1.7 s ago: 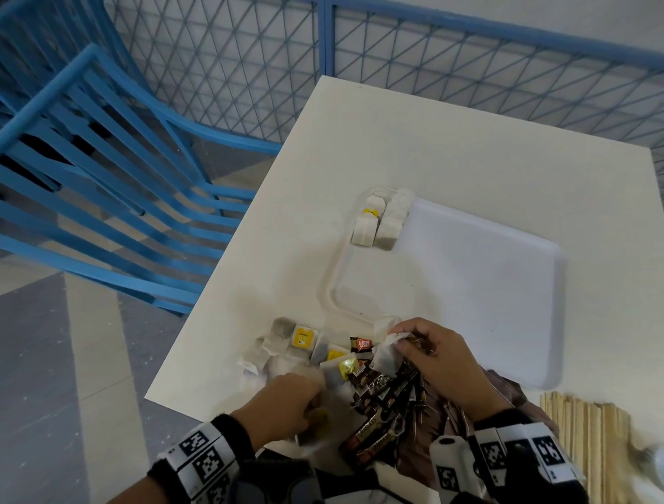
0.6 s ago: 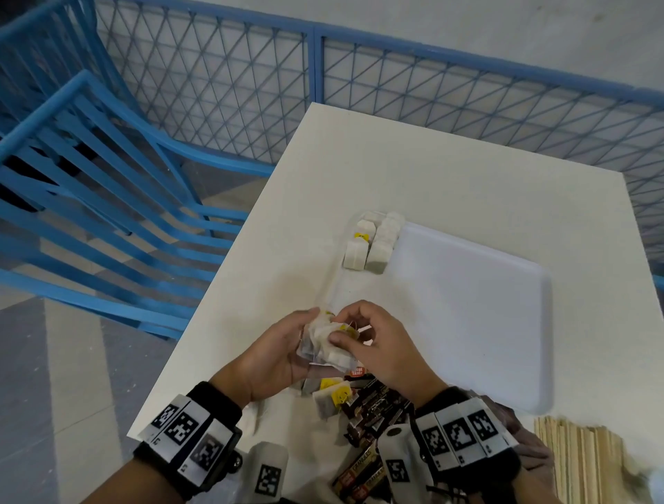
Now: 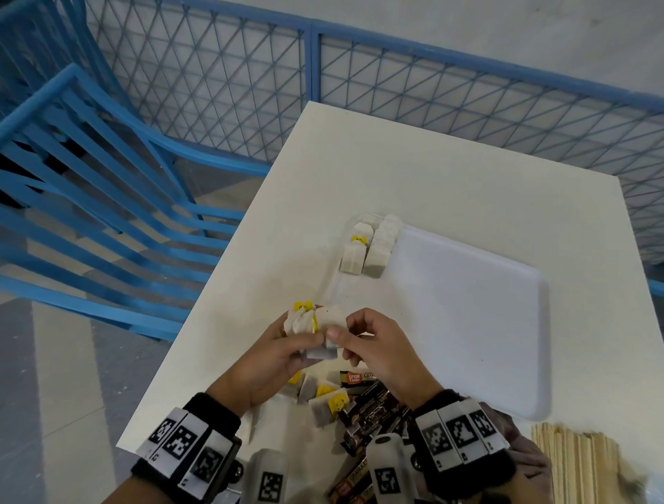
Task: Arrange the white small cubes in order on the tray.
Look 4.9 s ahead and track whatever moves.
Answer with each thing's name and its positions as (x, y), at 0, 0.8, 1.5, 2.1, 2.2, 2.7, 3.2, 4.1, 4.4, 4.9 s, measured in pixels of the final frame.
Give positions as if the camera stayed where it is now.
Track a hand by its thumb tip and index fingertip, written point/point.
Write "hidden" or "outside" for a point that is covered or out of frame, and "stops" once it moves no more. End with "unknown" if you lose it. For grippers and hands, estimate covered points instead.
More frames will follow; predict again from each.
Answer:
white tea bag: (333, 322) (352, 271) (349, 271) (348, 270) (348, 270) (348, 270) (348, 270) hidden hidden hidden
white tea bag with yellow tag: hidden (278, 309) (302, 306) (343, 288) (365, 278) (374, 265) (375, 264) (377, 258) stops
white tea bag: hidden hidden hidden hidden hidden hidden (306, 305) (351, 283) (349, 274) (349, 274)
white tea bag with yellow tag: (302, 315) (249, 305) (265, 300) (272, 291) (271, 291) (271, 296) (277, 294) (284, 295) stops
left hand: (330, 339)/(331, 315) (280, 324)/(278, 301) (294, 308)/(287, 295) (296, 306)/(296, 292) (295, 307)/(295, 294) (295, 312)/(294, 301) (300, 305)/(301, 298) (303, 317)/(301, 304) (302, 316)/(299, 303) (305, 309)/(302, 300)
right hand: (330, 329)/(342, 332) (350, 283)/(364, 274) (344, 272)/(352, 278) (345, 305)/(346, 299) (366, 294)/(367, 291) (373, 277)/(384, 277) (370, 272)/(380, 273) (351, 297)/(358, 294) (347, 285)/(354, 286) (351, 284)/(362, 283)

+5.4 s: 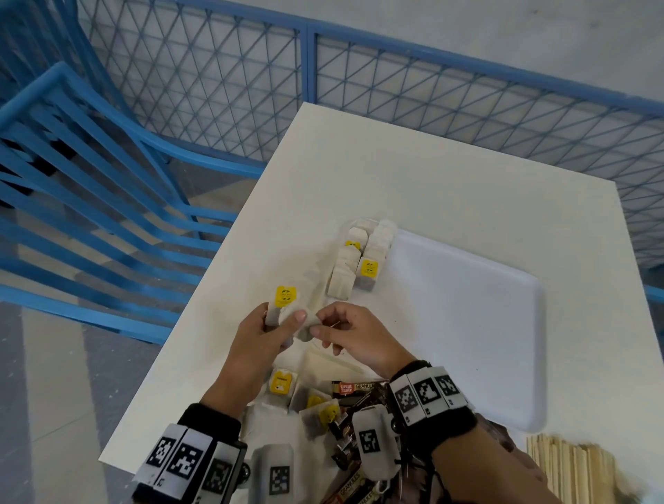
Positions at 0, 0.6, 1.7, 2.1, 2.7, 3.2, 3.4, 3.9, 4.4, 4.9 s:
white tea bag: (304, 323) (303, 322) (365, 283) (367, 275) stops
white tea bag with yellow tag: (284, 300) (283, 299) (287, 304) (308, 303) (369, 294) (365, 287) stops
white tea bag with yellow tag: (322, 417) (322, 417) (322, 417) (322, 417) (322, 417) (322, 417) (322, 417) (322, 417) (300, 420) (278, 414)
white tea bag: hidden hidden hidden hidden hidden hidden hidden (228, 411) (227, 414) (225, 426)
left hand: (304, 311)/(298, 317) (304, 320)/(301, 307) (292, 317)/(301, 310) (313, 321)/(314, 309) (336, 302)/(332, 292) (334, 292)/(332, 285) (333, 291)/(326, 274) (262, 337)/(260, 324) (242, 451)/(233, 387) (230, 442)/(237, 417)
right hand: (311, 329)/(315, 323) (310, 341)/(315, 337) (365, 291)/(383, 281) (321, 303)/(319, 305) (371, 303)/(381, 297) (363, 294)/(378, 287) (363, 294)/(381, 285) (320, 373)/(323, 361) (305, 405)/(305, 403) (271, 409)/(278, 397)

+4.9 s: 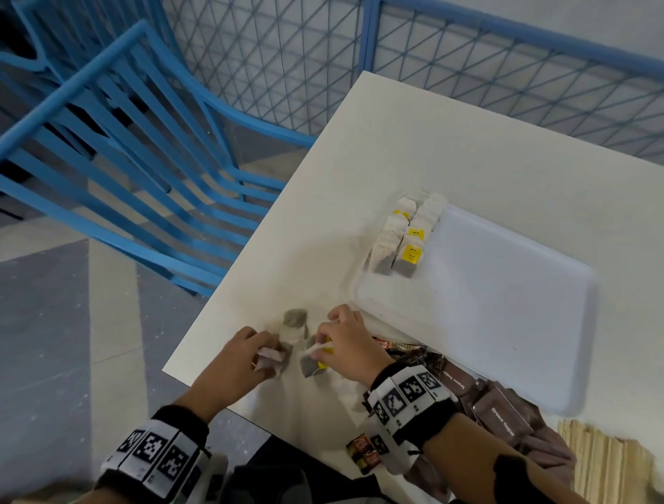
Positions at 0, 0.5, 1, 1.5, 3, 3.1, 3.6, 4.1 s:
white tea bag with yellow tag: (316, 358) (328, 360) (370, 343) (375, 347) (410, 272) (411, 269) (404, 263) (412, 255)
white tea bag with yellow tag: hidden hidden hidden hidden (341, 287) (340, 285) (341, 282) (354, 281)
white tea bag with yellow tag: (294, 324) (295, 324) (307, 340) (345, 309) hidden hidden hidden hidden
white tea bag: (271, 358) (280, 317) (300, 337) hidden (319, 286) (317, 283) (315, 282) (323, 279)
left hand: (272, 375)/(281, 354) (292, 331)/(288, 320) (310, 348)/(305, 334) (361, 324)/(370, 311) (351, 312)/(347, 275) (351, 311)/(345, 274) (347, 299)/(343, 272) (360, 299)/(352, 270)
right hand: (311, 352)/(317, 344) (325, 347)/(330, 348) (365, 332)/(365, 327) (366, 330)/(364, 317) (418, 273)/(421, 271) (417, 271)/(422, 267) (411, 263)/(424, 257) (366, 288)/(362, 283)

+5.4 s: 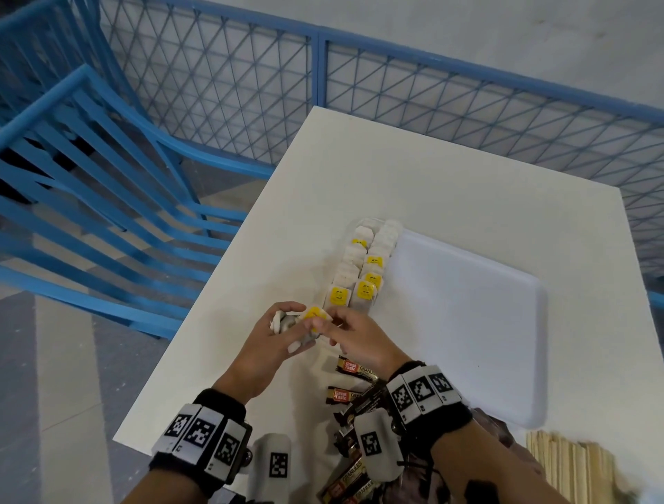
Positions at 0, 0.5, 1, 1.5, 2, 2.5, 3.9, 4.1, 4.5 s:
white tea bag with yellow tag: (314, 318) (329, 314) (357, 306) (361, 303) hidden hidden hidden hidden hidden
white tea bag: hidden (302, 342) (304, 328) (319, 327) (326, 331) (337, 326) (333, 309) stops
white tea bag with yellow tag: hidden hidden hidden (298, 325) (300, 331) (278, 335) (292, 331) (301, 328) (325, 317)
white tea bag: (278, 322) (285, 328) (274, 324) (281, 323) (278, 324) (261, 326) (266, 324) (272, 321) (293, 337)
left hand: (309, 319)/(307, 310) (317, 327)/(312, 324) (300, 329)/(303, 311) (316, 331)/(311, 308) (312, 331)/(309, 312) (291, 328)/(286, 313) (300, 324)/(294, 307) (304, 316)/(304, 307) (306, 324)/(326, 321)
right hand: (314, 316)/(312, 322) (326, 321)/(326, 313) (355, 316)/(375, 294) (355, 302)/(368, 289) (333, 324)/(333, 314) (335, 320)/(330, 315) (331, 304)/(329, 275) (316, 334)/(303, 305) (324, 321)/(326, 309)

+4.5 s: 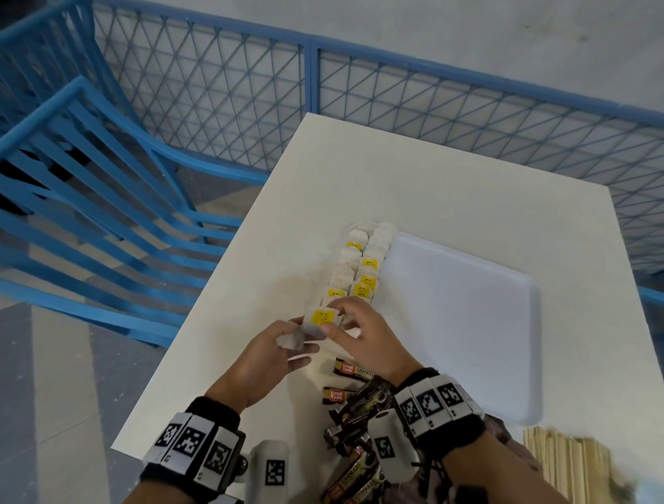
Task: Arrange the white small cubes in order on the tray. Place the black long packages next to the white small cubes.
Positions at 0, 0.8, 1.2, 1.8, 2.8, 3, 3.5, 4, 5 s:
white tea bag with yellow tag: (321, 320) (357, 319) stops
white tea bag: (289, 340) (332, 327) (333, 320) (333, 322) (329, 329) stops
bunch of black coffee stick packets: (355, 414) (355, 414) (355, 414) (355, 414) (374, 412) (378, 417) (368, 417) (370, 423) (346, 435)
left hand: (302, 326)/(322, 324) (336, 329)/(339, 320) (334, 322)/(341, 310) (337, 324)/(338, 298) (367, 409)/(358, 386) (368, 412)/(360, 389) (338, 387)/(336, 390) (366, 502)/(349, 457) (325, 475)/(333, 447)
right hand: (320, 323)/(322, 312) (358, 323)/(366, 320) (355, 326)/(371, 312) (357, 325)/(373, 311) (392, 410)/(413, 422) (398, 419)/(411, 433) (404, 416)/(415, 422) (443, 438)/(433, 423) (376, 440)/(357, 430)

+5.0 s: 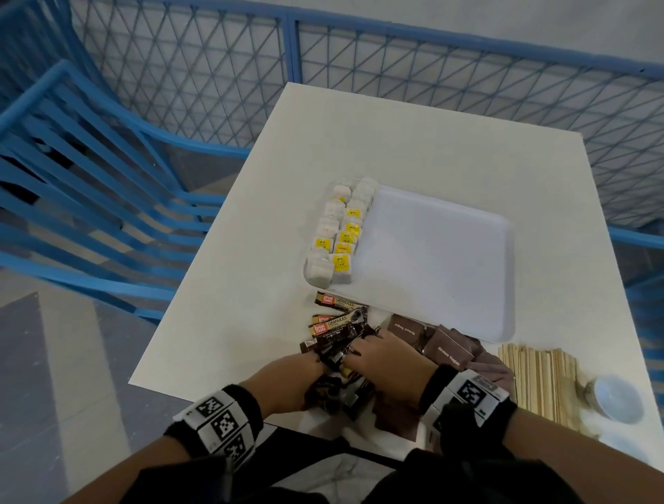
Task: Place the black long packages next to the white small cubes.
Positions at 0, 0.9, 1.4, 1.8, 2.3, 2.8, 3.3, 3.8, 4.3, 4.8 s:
bunch of black coffee stick packets: (338, 358) (342, 325) (341, 329) (323, 309) (334, 292) (324, 273) (312, 250) (370, 257) (365, 236) (335, 218)
black coffee stick packet: hidden hidden hidden hidden hidden hidden (364, 252) (405, 275) (396, 233) (386, 213)
left hand: (321, 391)/(328, 372) (337, 339)/(334, 313) (328, 332)/(329, 312) (327, 324)/(312, 331) (344, 281)/(356, 278) (345, 258)/(350, 261) (334, 247)/(340, 246) (390, 274)/(385, 254) (395, 238)/(387, 232) (359, 214)/(355, 203)
right hand: (364, 359)/(348, 354) (384, 339)/(372, 331) (380, 360)/(366, 358) (381, 303)/(379, 305) (344, 259)/(338, 272) (330, 241)/(324, 248) (359, 266)/(350, 274) (396, 283)/(403, 278) (401, 256)/(401, 256) (406, 219)/(404, 222)

